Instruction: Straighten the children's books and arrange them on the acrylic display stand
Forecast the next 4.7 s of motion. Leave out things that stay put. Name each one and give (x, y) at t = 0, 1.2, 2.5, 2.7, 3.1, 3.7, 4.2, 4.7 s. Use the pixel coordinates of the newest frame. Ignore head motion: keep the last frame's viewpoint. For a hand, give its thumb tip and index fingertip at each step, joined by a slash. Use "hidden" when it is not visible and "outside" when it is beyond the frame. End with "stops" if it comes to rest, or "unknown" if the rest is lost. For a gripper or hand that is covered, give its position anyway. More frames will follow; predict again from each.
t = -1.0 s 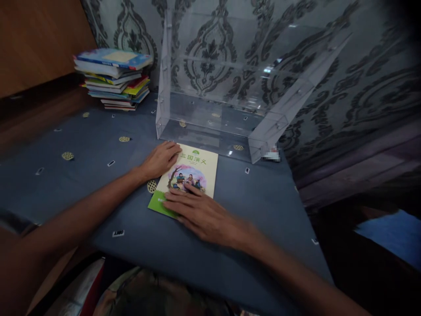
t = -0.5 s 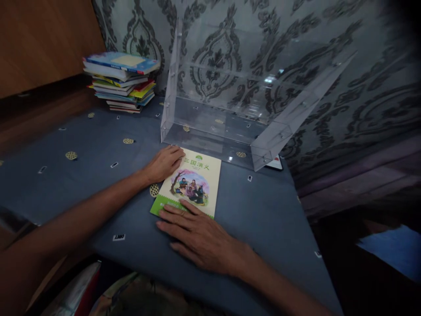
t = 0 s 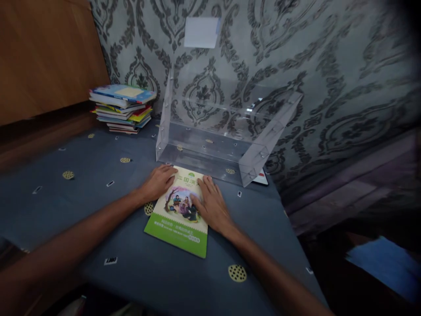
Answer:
cream and green children's book: (181, 209) (222, 167) (204, 177) (203, 177) (208, 175) (205, 176) (212, 163) (217, 162)
left hand: (172, 177)/(179, 174) (189, 125)/(194, 138) (189, 178)/(182, 179) (188, 177)/(180, 178) (194, 175)/(190, 173) (189, 172)/(186, 171) (202, 162)/(194, 153) (196, 161)/(193, 160)
right hand: (190, 196)/(195, 181) (247, 154)/(227, 155) (227, 183)/(220, 170) (226, 182)/(218, 171) (227, 182)/(222, 170) (226, 183)/(222, 173) (230, 173)/(220, 167) (233, 172)/(227, 163)

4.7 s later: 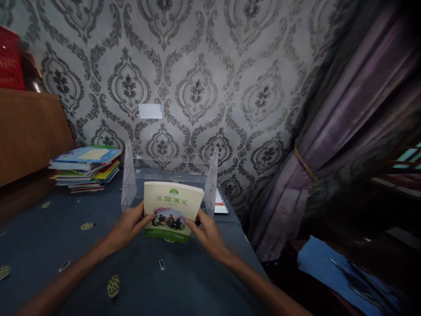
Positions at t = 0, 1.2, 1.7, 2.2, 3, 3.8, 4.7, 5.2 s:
cream and green children's book: (170, 212) (202, 122) (199, 131) stops
blue fairy tale book: (87, 155) (87, 155) (87, 155) (87, 155) (87, 155) (87, 155) (69, 239) (81, 239)
left hand: (154, 214)/(154, 212) (183, 125)/(180, 125) (186, 131)/(186, 129) (186, 131)/(188, 133) (168, 143)/(168, 137) (102, 163)/(105, 159) (50, 282)/(66, 260) (58, 230)/(56, 222)

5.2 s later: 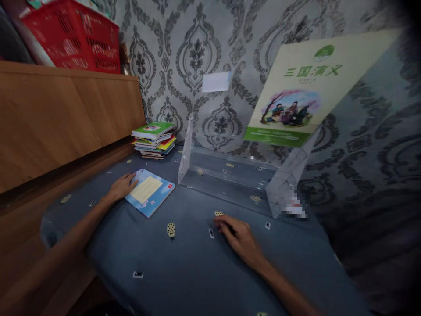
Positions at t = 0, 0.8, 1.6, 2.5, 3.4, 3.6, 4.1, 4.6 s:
blue fairy tale book: (147, 191) (190, 232) (193, 236) (199, 219) stops
left hand: (136, 180)/(134, 175) (173, 211)/(169, 199) (186, 209)/(186, 195) (203, 209)/(209, 203) (230, 227)/(233, 213) (211, 216)/(214, 204) (167, 197)/(174, 192) (148, 214)/(161, 212)
right hand: (220, 222)/(212, 222) (217, 229)/(209, 225) (209, 236)/(200, 228) (235, 214)/(225, 210) (238, 211)/(227, 206) (237, 211)/(229, 209) stops

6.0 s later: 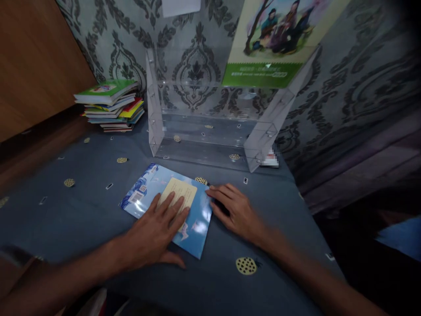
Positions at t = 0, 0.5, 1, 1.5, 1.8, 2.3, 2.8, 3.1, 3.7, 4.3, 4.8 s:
blue fairy tale book: (172, 207) (168, 266) (182, 242) (179, 198) (183, 206) (183, 201) stops
left hand: (183, 268)/(191, 209) (160, 296)/(188, 279) (150, 257)/(157, 246) (162, 146)/(169, 157) (163, 169)/(166, 161) (167, 172)/(171, 164) (168, 172)/(172, 163) (168, 171)/(173, 163) stops
right hand: (211, 201)/(203, 194) (224, 285)/(211, 261) (284, 275)/(222, 241) (208, 202)/(208, 213) (205, 201)/(215, 215) (203, 197)/(213, 207) (205, 198)/(214, 200) (208, 199)/(214, 202) (178, 181)/(173, 169) (206, 180)/(202, 170) (210, 179)/(207, 168)

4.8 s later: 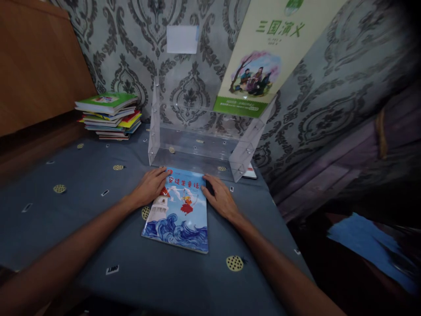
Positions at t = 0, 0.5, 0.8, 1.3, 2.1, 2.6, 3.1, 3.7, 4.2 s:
left hand: (165, 179)/(171, 172) (169, 180)/(178, 176) (186, 182)/(197, 180) (192, 182)/(204, 180) (191, 205)/(206, 205) (191, 220)/(206, 226) (200, 247)/(204, 249) (188, 258)/(197, 250) (145, 247)/(163, 240)
right hand: (202, 186)/(200, 177) (206, 185)/(201, 176) (210, 183)/(203, 174) (210, 182)/(203, 174) (208, 187)/(200, 179) (204, 190)/(199, 182) (202, 193)/(198, 184) stops

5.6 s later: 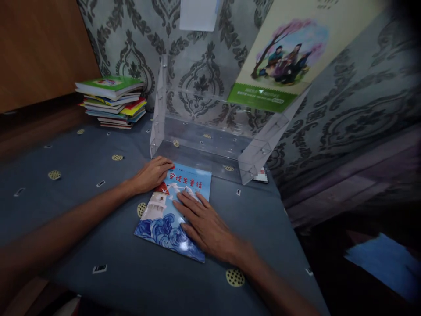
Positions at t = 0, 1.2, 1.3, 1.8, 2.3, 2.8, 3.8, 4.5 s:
blue fairy tale book: (177, 208) (175, 208) (175, 208) (178, 209) (179, 210) (183, 205) (186, 207) (207, 177)
left hand: (168, 170)/(176, 168) (167, 169)/(170, 162) (168, 170)/(171, 164) (169, 169)/(173, 169) (166, 164)/(178, 174) (169, 166)/(182, 176) (173, 192)/(175, 177) (185, 170)/(185, 157)
right hand: (180, 226)/(171, 204) (198, 201)/(200, 186) (198, 202)/(200, 186) (205, 201)/(210, 180) (211, 201)/(205, 193) (214, 197)/(209, 190) (208, 204)/(206, 187) (230, 184)/(228, 164)

